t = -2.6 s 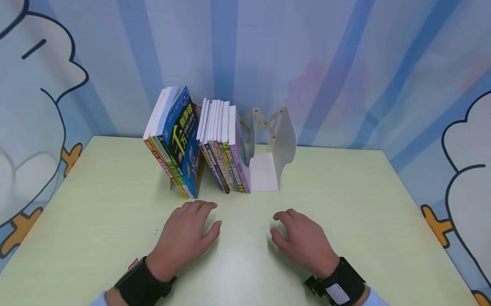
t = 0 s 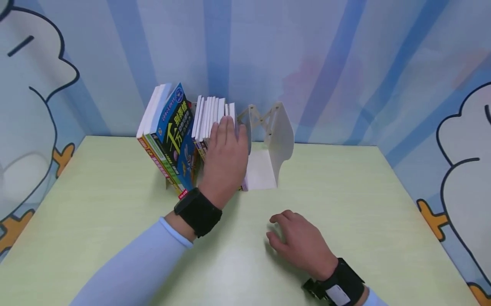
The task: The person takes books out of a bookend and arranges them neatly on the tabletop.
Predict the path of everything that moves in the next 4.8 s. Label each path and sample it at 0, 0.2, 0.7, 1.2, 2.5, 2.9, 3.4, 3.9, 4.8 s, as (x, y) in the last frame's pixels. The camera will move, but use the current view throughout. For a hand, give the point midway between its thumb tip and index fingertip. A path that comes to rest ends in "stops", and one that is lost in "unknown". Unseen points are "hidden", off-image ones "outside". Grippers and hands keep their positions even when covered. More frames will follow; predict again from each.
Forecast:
purple and white book with sea picture: (232, 128) (236, 127) (245, 128) (246, 134) (234, 155) (241, 181) (257, 213) (263, 216) (309, 187)
left hand: (243, 140) (245, 144) (252, 154) (251, 159) (222, 158) (221, 172) (237, 197) (238, 197) (236, 190)
right hand: (268, 223) (268, 223) (271, 221) (271, 219) (278, 213) (282, 192) (273, 204) (279, 209) (324, 188)

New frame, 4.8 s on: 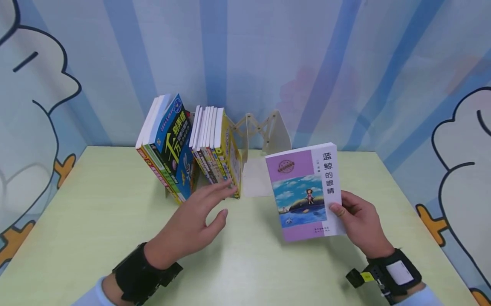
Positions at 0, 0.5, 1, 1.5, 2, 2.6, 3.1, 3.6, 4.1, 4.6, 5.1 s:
purple and white book with sea picture: (306, 193) (330, 182) (341, 178) (341, 183) (339, 188) (335, 194) stops
left hand: (234, 197) (237, 202) (235, 203) (234, 205) (233, 205) (233, 205) (233, 205) (234, 206) (236, 206) (238, 200) (242, 163)
right hand: (322, 194) (343, 185) (353, 182) (354, 184) (352, 185) (349, 191) (321, 191) (281, 200) (268, 206) (266, 209) (265, 214)

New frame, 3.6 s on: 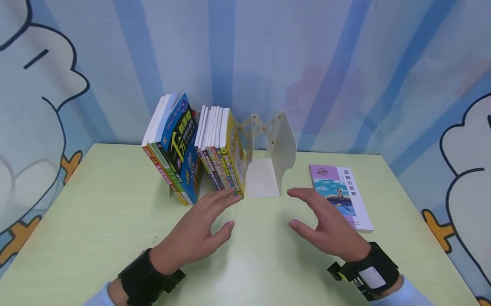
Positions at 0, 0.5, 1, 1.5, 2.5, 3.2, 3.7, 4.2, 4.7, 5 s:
yellow Diary of a Wimpy Kid book: (232, 152) (232, 152) (232, 152) (232, 152) (232, 152) (232, 137) (235, 131) (234, 137) (236, 134) (245, 141)
left hand: (238, 206) (240, 206) (242, 200) (246, 164) (238, 142) (239, 152) (243, 152) (245, 154) (244, 157) (249, 165)
right hand: (285, 202) (272, 207) (269, 211) (269, 216) (268, 220) stops

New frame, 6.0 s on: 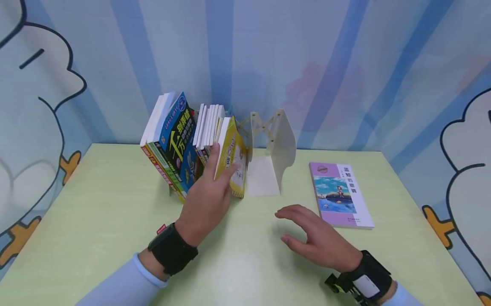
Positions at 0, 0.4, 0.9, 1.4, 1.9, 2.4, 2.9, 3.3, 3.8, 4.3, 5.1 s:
yellow Diary of a Wimpy Kid book: (232, 158) (235, 173) (247, 213) (256, 226) (261, 221) (285, 205) (329, 184) (356, 181) (352, 190) (345, 193) (344, 195)
left hand: (236, 173) (228, 179) (227, 206) (233, 205) (230, 191) (221, 189) (224, 190) (226, 193) (225, 194) (226, 196) (228, 198)
right hand: (275, 221) (277, 220) (279, 205) (277, 216) (285, 214) (308, 202) (348, 185) (373, 182) (368, 188) (361, 189) (362, 190)

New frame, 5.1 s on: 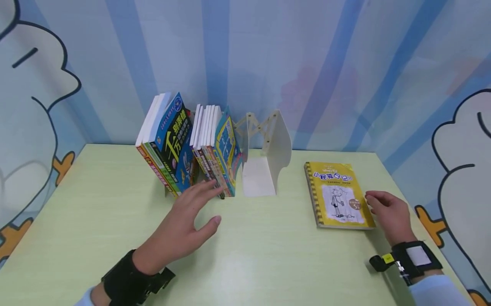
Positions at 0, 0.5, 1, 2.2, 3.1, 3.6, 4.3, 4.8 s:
blue workbook with yellow title panel: (226, 150) (226, 150) (226, 150) (226, 150) (226, 150) (228, 143) (234, 139) (239, 141)
left hand: (224, 198) (224, 200) (226, 202) (236, 178) (227, 143) (226, 153) (232, 165) (237, 166)
right hand: (357, 190) (330, 191) (285, 202) (270, 217) (272, 220) (271, 222) (272, 221) (274, 221)

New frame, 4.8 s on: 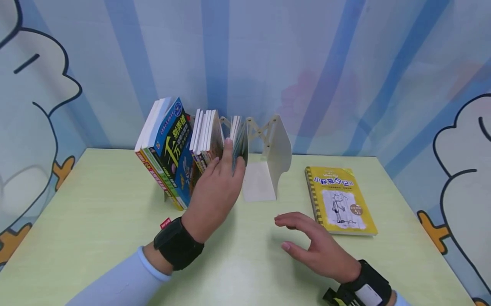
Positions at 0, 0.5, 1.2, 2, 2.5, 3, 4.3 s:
blue workbook with yellow title panel: (238, 146) (234, 155) (227, 165) (225, 182) (248, 222) (256, 241) (298, 211)
left hand: (237, 170) (235, 176) (224, 185) (204, 204) (221, 226) (229, 226) (227, 210)
right hand: (275, 226) (275, 229) (277, 233) (279, 230) (284, 219) (282, 229) (321, 204)

